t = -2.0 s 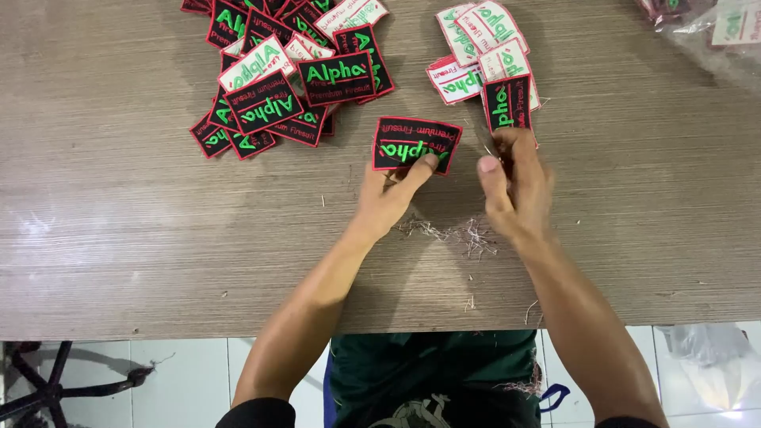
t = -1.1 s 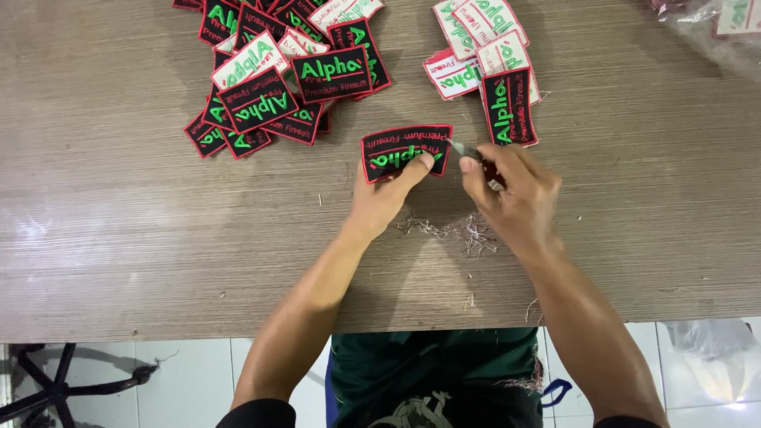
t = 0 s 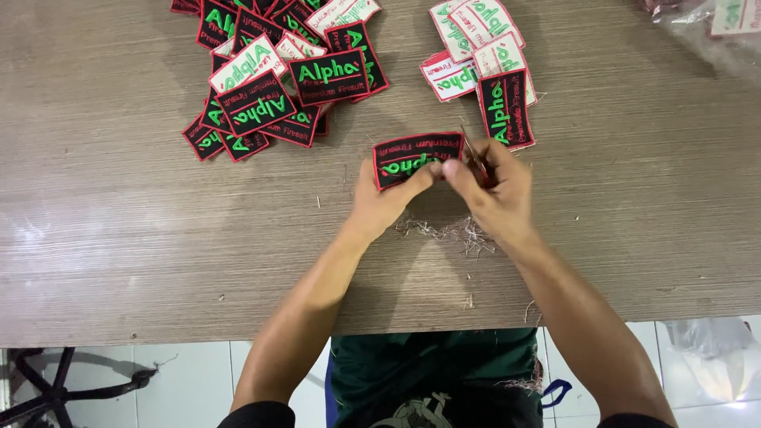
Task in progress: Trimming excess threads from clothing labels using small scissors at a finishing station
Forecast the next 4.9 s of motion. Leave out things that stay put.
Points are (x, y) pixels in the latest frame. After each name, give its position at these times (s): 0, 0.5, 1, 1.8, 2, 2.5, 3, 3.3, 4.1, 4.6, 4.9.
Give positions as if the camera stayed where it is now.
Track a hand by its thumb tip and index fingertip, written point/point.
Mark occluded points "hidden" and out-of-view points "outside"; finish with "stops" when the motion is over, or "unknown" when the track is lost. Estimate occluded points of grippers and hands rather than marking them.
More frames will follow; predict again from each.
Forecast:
black Alpha label with red border: (419, 158) (428, 139) (429, 135) (445, 162) (445, 162) (437, 173) (435, 180) (429, 185) (443, 164) (431, 175) (430, 177)
red-handled thread snips: (477, 158) (479, 148) (485, 150) (471, 155) (471, 155) (480, 162) (471, 167) (470, 169) (492, 150) (470, 161) (469, 163)
left hand: (444, 165)/(439, 159) (414, 162)/(398, 134) (373, 129)/(366, 103) (429, 157)/(428, 136) (430, 158)/(430, 139) (429, 156)/(428, 144) (423, 145)/(424, 143) (409, 145)/(416, 149) (427, 154)/(408, 125) (420, 155)/(411, 115) (422, 152)/(422, 125)
right hand: (448, 162)/(458, 164) (456, 155)/(467, 174) (458, 151)/(469, 174) (459, 156)/(480, 146) (458, 155)/(478, 146) (457, 158)/(461, 164) (453, 163)/(456, 173) (448, 164)/(455, 172) (468, 145)/(468, 150) (457, 160)/(473, 155) (453, 163)/(472, 156)

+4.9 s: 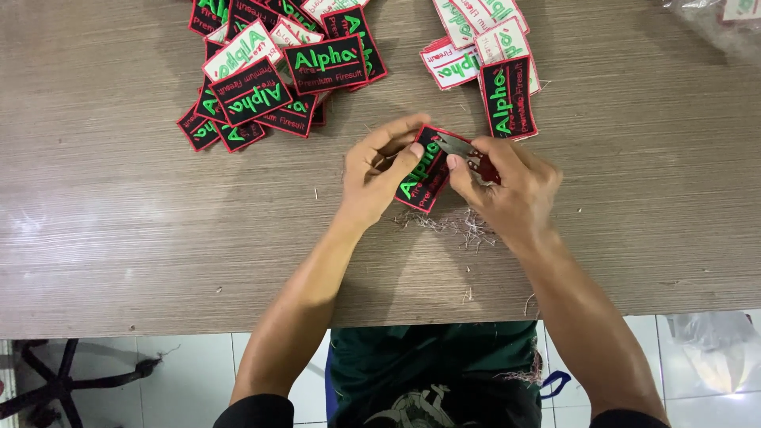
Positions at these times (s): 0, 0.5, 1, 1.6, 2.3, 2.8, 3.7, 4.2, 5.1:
black Alpha label with red border: (429, 169) (438, 182) (440, 177) (433, 178) (444, 174) (447, 175) (434, 163) (443, 158) (439, 167)
red-handled thread snips: (470, 155) (488, 154) (492, 157) (482, 147) (467, 154) (468, 153) (467, 149) (465, 146) (463, 154)
left hand: (421, 143)/(421, 115) (442, 162)/(447, 142) (446, 167)/(446, 145) (437, 153)/(444, 145) (424, 152)/(425, 141) (432, 159)/(431, 154) (420, 142)/(414, 122) (423, 148)/(409, 110) (424, 149)/(409, 109)
right hand: (453, 154)/(473, 148) (456, 146)/(475, 142) (457, 140)/(465, 137) (454, 148)/(465, 133) (449, 161)/(483, 149) (454, 153)/(479, 154) (460, 156)/(478, 146) (452, 150)/(476, 143) (448, 154)/(471, 156)

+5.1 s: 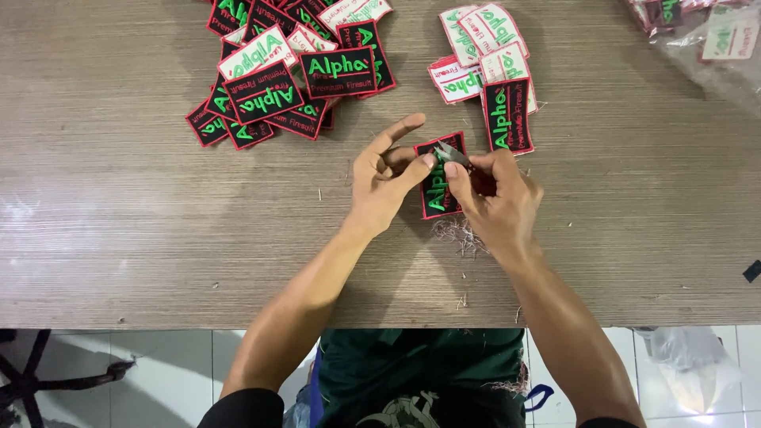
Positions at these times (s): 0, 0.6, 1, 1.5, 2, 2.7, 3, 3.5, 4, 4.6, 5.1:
black Alpha label with red border: (442, 176) (446, 168) (448, 167) (446, 171) (445, 176) (443, 182) (428, 177) (425, 178) (426, 185) (431, 184) (433, 180)
red-handled thread snips: (466, 165) (470, 163) (471, 162) (470, 164) (466, 167) (483, 169) (489, 152) (473, 154) (477, 160) (484, 174) (480, 160)
left hand: (430, 158)/(417, 119) (432, 156)/(425, 131) (434, 155)/(425, 132) (431, 152)/(417, 118) (427, 155)/(412, 118) (431, 157)/(419, 121) (442, 163)/(436, 151) (435, 156)/(436, 138) (435, 163)/(428, 119) (444, 163)/(442, 137) (439, 159)/(441, 152)
right hand: (453, 164)/(473, 167) (456, 163)/(479, 162) (454, 160)/(482, 158) (455, 164)/(479, 163) (449, 169)/(475, 164) (459, 161)/(467, 161) (476, 142)/(473, 140) (457, 162)/(481, 144) (460, 161)/(483, 152) (456, 163)/(468, 159) (481, 156)/(470, 160)

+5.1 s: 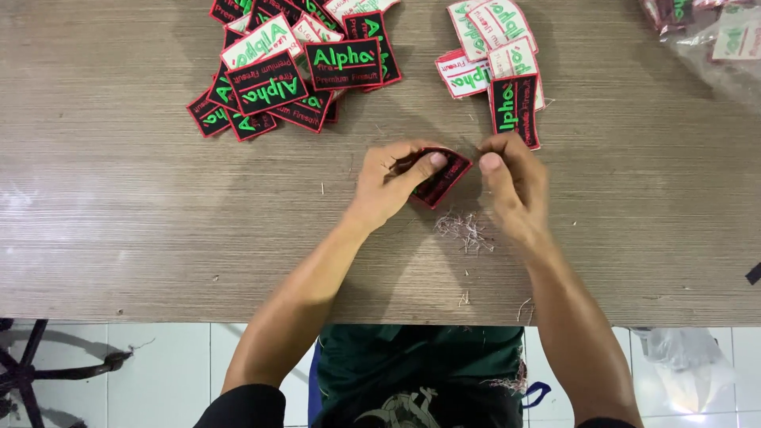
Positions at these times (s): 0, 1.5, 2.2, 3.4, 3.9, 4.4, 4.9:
black Alpha label with red border: (438, 176) (438, 189) (465, 159) (484, 140) (445, 154) (445, 177) (443, 162)
red-handled thread snips: (486, 156) (505, 171) (523, 134) (553, 122) (530, 146) (482, 158) (491, 162)
left hand: (445, 154)/(447, 147) (455, 164)/(459, 159) (457, 184)/(458, 163) (413, 170)/(435, 143) (432, 154)/(432, 141) (439, 162)/(441, 153) (401, 127)/(411, 122)
right hand: (488, 152)/(476, 156) (480, 152)/(479, 175) (501, 121)/(493, 140) (530, 112)/(523, 142) (515, 140)/(508, 133) (466, 162)/(488, 151) (464, 154)/(473, 158)

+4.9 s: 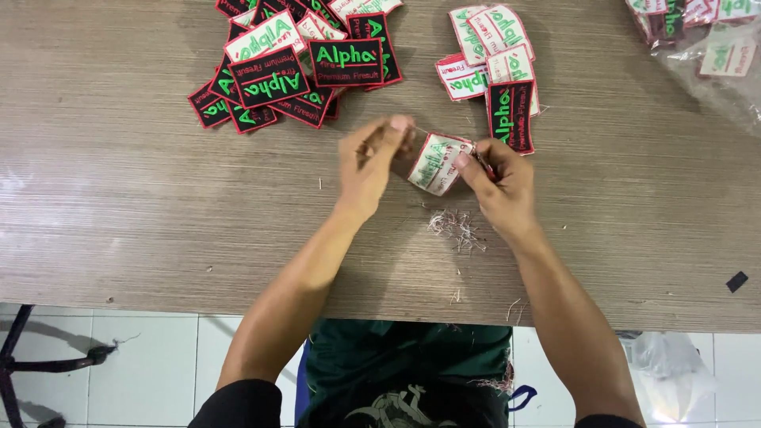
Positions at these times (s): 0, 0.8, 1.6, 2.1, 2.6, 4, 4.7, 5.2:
black Alpha label with red border: (439, 163) (455, 143) (424, 131) (422, 132) (421, 126) (435, 122) (439, 135) (438, 145)
red-handled thread snips: (485, 164) (503, 139) (477, 137) (473, 137) (452, 137) (460, 153) (459, 158) (477, 152)
left hand: (399, 126)/(409, 122) (420, 131)/(422, 120) (414, 119)/(424, 128) (410, 148)/(404, 161) (401, 139)/(406, 124) (416, 143)/(415, 118) (411, 147)/(414, 120) (422, 159)/(421, 127)
right hand: (460, 156)/(468, 160) (476, 136)/(484, 149) (431, 145)/(450, 142) (427, 145)/(447, 138) (446, 144)/(463, 131) (448, 161)/(466, 146) (442, 166)/(457, 146) (438, 145)/(445, 153)

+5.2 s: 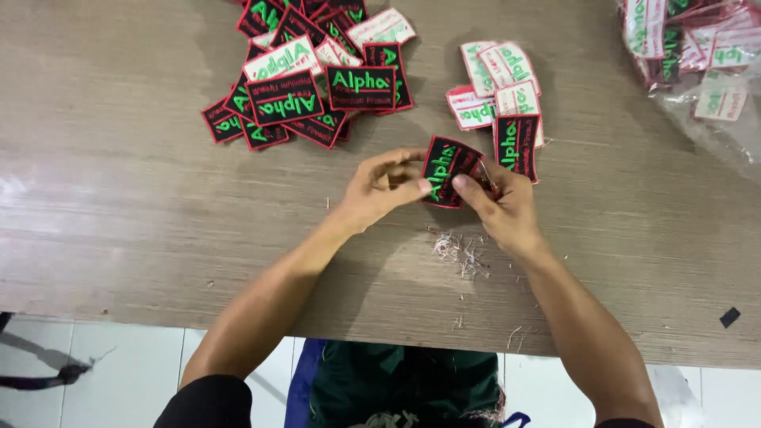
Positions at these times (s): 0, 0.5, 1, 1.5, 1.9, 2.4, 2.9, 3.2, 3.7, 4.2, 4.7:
black Alpha label with red border: (449, 172) (432, 181) (422, 179) (421, 177) (423, 180) (426, 180) (423, 182) (424, 181) (425, 180) (446, 162) (443, 167)
red-handled thread snips: (486, 181) (483, 175) (476, 184) (464, 176) (462, 178) (466, 182) (470, 187) (485, 180) (471, 192) (487, 169) (481, 176)
left hand: (433, 186)/(433, 154) (427, 185)/(423, 178) (429, 182)/(423, 184) (427, 178)/(418, 189) (426, 182)/(415, 196) (427, 184)/(418, 193) (433, 183)/(414, 200) (405, 178)/(396, 192) (388, 135)/(405, 159) (432, 191)/(434, 171) (425, 184)/(428, 182)
right hand: (449, 172)/(455, 180) (449, 166)/(447, 189) (455, 185)/(460, 173) (457, 183)/(475, 171) (453, 184)/(474, 172) (455, 182)/(471, 179) (455, 187)/(472, 184) (467, 179)/(475, 172) (439, 186)/(445, 197) (463, 162)/(463, 174) (457, 175)/(465, 173)

